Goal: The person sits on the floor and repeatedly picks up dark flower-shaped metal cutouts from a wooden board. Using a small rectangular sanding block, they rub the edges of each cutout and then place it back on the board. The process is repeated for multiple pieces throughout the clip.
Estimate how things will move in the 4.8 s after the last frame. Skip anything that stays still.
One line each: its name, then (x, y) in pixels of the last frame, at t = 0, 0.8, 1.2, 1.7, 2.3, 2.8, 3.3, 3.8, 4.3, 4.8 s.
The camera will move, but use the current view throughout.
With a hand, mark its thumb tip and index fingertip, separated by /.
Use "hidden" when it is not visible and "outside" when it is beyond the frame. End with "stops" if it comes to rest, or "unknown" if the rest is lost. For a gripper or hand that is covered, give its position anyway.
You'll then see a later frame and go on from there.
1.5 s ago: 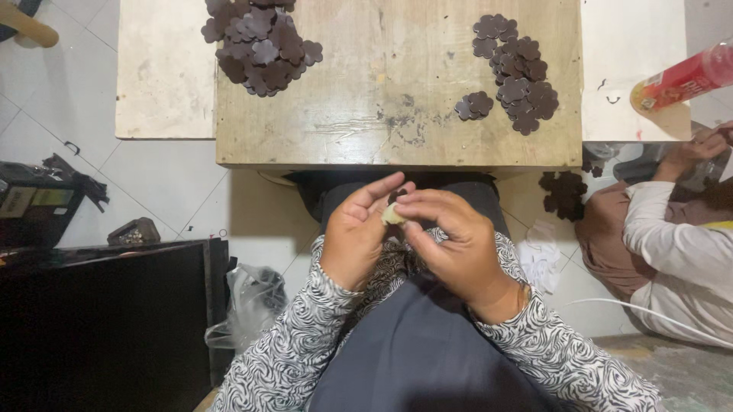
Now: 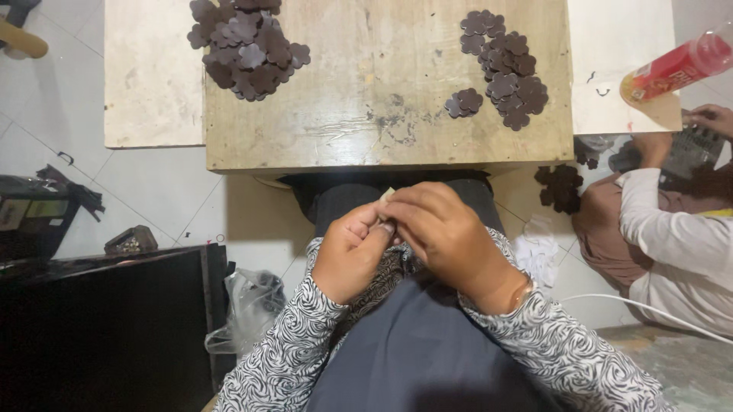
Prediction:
small pale yellow sanding block: (386, 200) (402, 202) (406, 201) (391, 199) (428, 185) (406, 212) (407, 225) (411, 209) (416, 191) (417, 191)
dark brown flower-shaped cutout: (387, 222) (382, 210) (381, 207) (384, 208) (386, 208) (392, 212) (396, 207) (397, 221) (389, 222) (392, 224)
left hand: (390, 221)/(407, 201) (370, 209)/(391, 193) (368, 208)/(387, 187) (377, 214)/(397, 200) (369, 209)/(390, 193) (385, 221)/(380, 180) (391, 213)/(407, 195) (390, 228)/(405, 210) stops
right hand: (400, 225)/(388, 204) (411, 230)/(406, 217) (410, 226)/(404, 217) (400, 223)/(393, 209) (436, 210)/(431, 193) (421, 235)/(412, 222) (417, 220)/(408, 212) (413, 209)/(405, 191) (420, 212)/(411, 195) (423, 210)/(415, 194)

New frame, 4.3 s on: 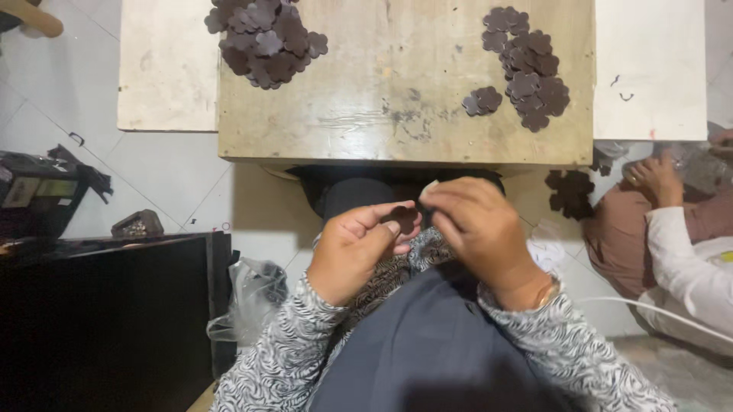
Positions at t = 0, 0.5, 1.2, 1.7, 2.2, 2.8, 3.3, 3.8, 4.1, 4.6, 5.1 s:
small pale yellow sanding block: (429, 190) (430, 190) (397, 207) (413, 200) (427, 184) (449, 179) (429, 193) (438, 186) (442, 185) (423, 213) (402, 207)
dark brown flower-shaped cutout: (400, 220) (402, 222) (406, 218) (408, 215) (410, 217) (403, 206) (394, 198) (399, 203) (406, 215) (406, 214) (398, 210)
left hand: (393, 223)/(411, 205) (396, 228)/(413, 209) (396, 203)/(422, 198) (398, 214)/(420, 195) (397, 220)/(418, 202) (384, 210)/(408, 190) (377, 209)/(396, 188) (381, 210)/(402, 191) (389, 216)/(412, 205) (410, 229)/(408, 201) (404, 227)/(411, 209)
right hand: (432, 211)/(425, 194) (436, 209)/(428, 193) (412, 227)/(408, 208) (423, 220)/(417, 202) (430, 203)/(426, 187) (465, 184)/(465, 168) (430, 215)/(426, 197) (442, 205)/(440, 189) (450, 196)/(445, 180) (432, 220)/(427, 206) (429, 222)/(406, 204)

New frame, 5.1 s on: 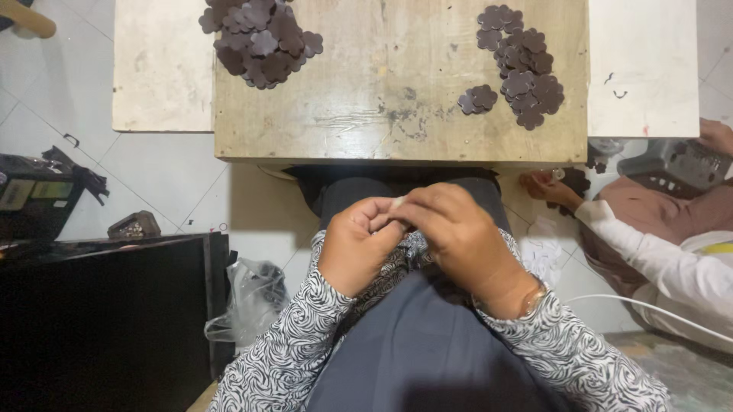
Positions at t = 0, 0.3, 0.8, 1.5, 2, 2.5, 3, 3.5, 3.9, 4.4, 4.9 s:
small pale yellow sanding block: (397, 205) (402, 204) (443, 184) (446, 187) (447, 178) (405, 170) (351, 173) (374, 165) (386, 174) (380, 185) (410, 166)
dark brown flower-shaped cutout: (394, 208) (390, 206) (323, 137) hidden hidden hidden hidden hidden hidden hidden hidden
dark brown flower-shaped cutout: (483, 97) (483, 97) (483, 97) (483, 97) (443, 99) (429, 118) (410, 144) (381, 183) (385, 171) (381, 171) (373, 183)
left hand: (400, 225)/(407, 207) (393, 210)/(400, 198) (318, 126)/(313, 114) (473, 119)/(457, 91) (437, 98)/(436, 94) (411, 173)/(429, 157) (370, 184)/(386, 155) (367, 186)/(375, 149) (362, 177)/(387, 151) (361, 171)/(386, 150) (352, 180)/(377, 160)
right hand: (425, 220)/(402, 202) (427, 224)/(411, 208) (448, 186)/(445, 177) (453, 175)/(453, 169) (451, 168)/(452, 158) (427, 183)/(426, 165) (376, 183)/(373, 163) (404, 168)/(391, 152) (401, 189)/(397, 170) (407, 198)/(393, 182) (436, 176)/(418, 164)

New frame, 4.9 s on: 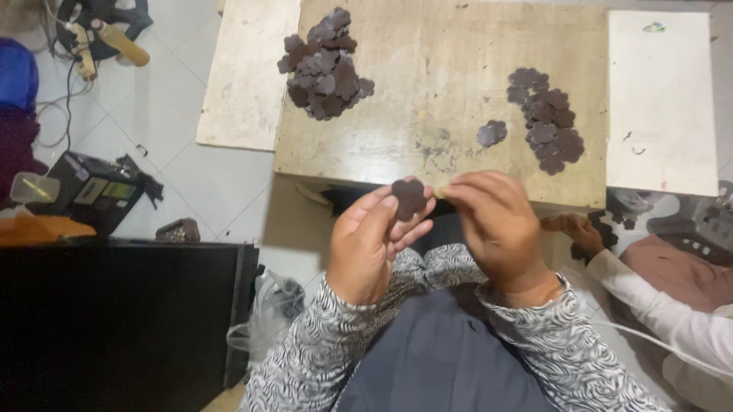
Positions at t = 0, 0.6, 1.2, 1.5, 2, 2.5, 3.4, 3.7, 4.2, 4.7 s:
small pale yellow sanding block: (440, 192) (443, 184) (440, 215) (431, 197) (417, 199) (423, 193) (427, 187) (416, 199) (423, 195) (425, 192)
dark brown flower-shaped cutout: (409, 198) (429, 217) (426, 207) (424, 214) (421, 214) (418, 214) (413, 215) (408, 212) (411, 210) (414, 210)
left hand: (387, 201)/(411, 186) (409, 216)/(432, 200) (427, 217)/(439, 191) (424, 220)/(437, 198) (416, 222)/(427, 197) (397, 214)/(420, 205) (395, 217)/(415, 202) (392, 213)/(411, 196) (407, 222)/(418, 196) (411, 221)/(423, 200)
right hand: (462, 204)/(447, 190) (458, 195)/(452, 180) (456, 211)/(446, 205) (455, 212)/(452, 198) (440, 227)/(421, 211) (440, 207)/(430, 191) (442, 200)/(432, 180) (428, 213)/(424, 197) (433, 211)/(427, 191) (444, 208)/(438, 188)

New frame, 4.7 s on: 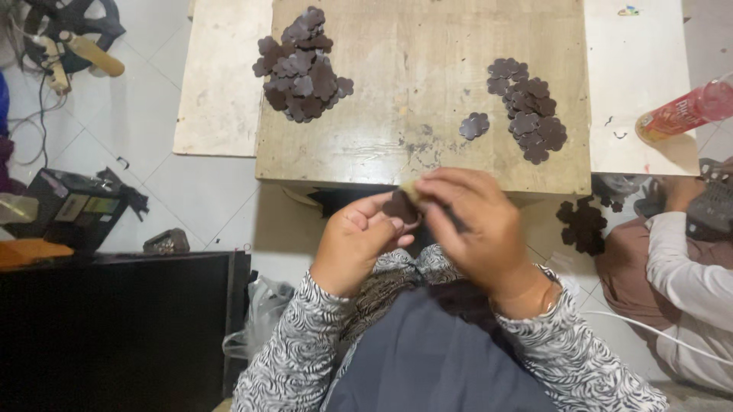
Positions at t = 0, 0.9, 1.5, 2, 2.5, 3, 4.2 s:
small pale yellow sanding block: (410, 190) (406, 209) (399, 198) (397, 189) (406, 192) (397, 206) (396, 200)
dark brown flower-shaped cutout: (401, 208) (400, 206) (398, 209) (396, 212) (391, 202) (387, 196) (390, 214)
left hand: (399, 219)/(410, 197) (383, 213)/(394, 180) (395, 215)/(407, 191) (392, 214)/(404, 190) (380, 210)/(389, 185) (378, 204)/(383, 170) (386, 217)/(400, 195)
right hand: (430, 205)/(422, 185) (419, 225)/(411, 208) (416, 218)/(402, 203) (414, 201)/(407, 188) (415, 208)/(411, 192) (406, 215)/(417, 209) (411, 210)/(421, 204)

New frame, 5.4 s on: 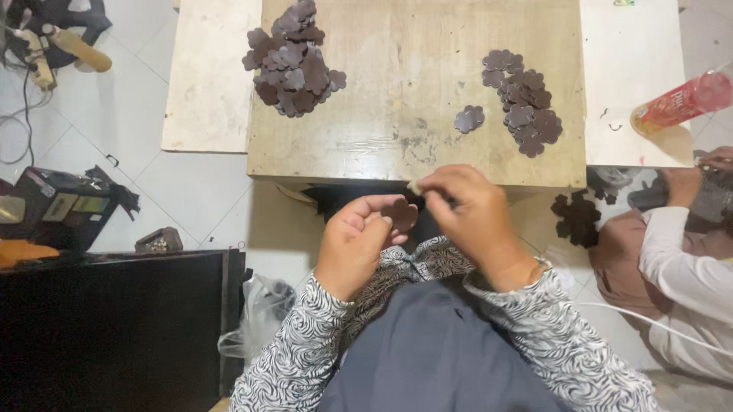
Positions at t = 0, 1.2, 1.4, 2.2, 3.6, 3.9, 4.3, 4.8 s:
small pale yellow sanding block: (416, 187) (424, 185) (383, 202) (382, 197) (400, 187) (439, 205) (443, 212) (442, 214)
dark brown flower-shaped cutout: (400, 215) (383, 197) (387, 202) hidden (398, 210) (380, 210) (302, 94) hidden
left hand: (387, 215)/(401, 199) (370, 203)/(383, 185) (386, 202)/(401, 185) (388, 212)/(403, 194) (389, 223)/(401, 205) (378, 210)/(384, 204) (304, 77)/(301, 77) (389, 127)/(356, 100)
right hand: (428, 191)/(422, 180) (434, 195)/(430, 177) (403, 216)/(397, 200) (407, 215)/(401, 199) (418, 202)/(412, 189) (443, 199)/(438, 190) (444, 201)/(439, 192) (446, 206)/(441, 190)

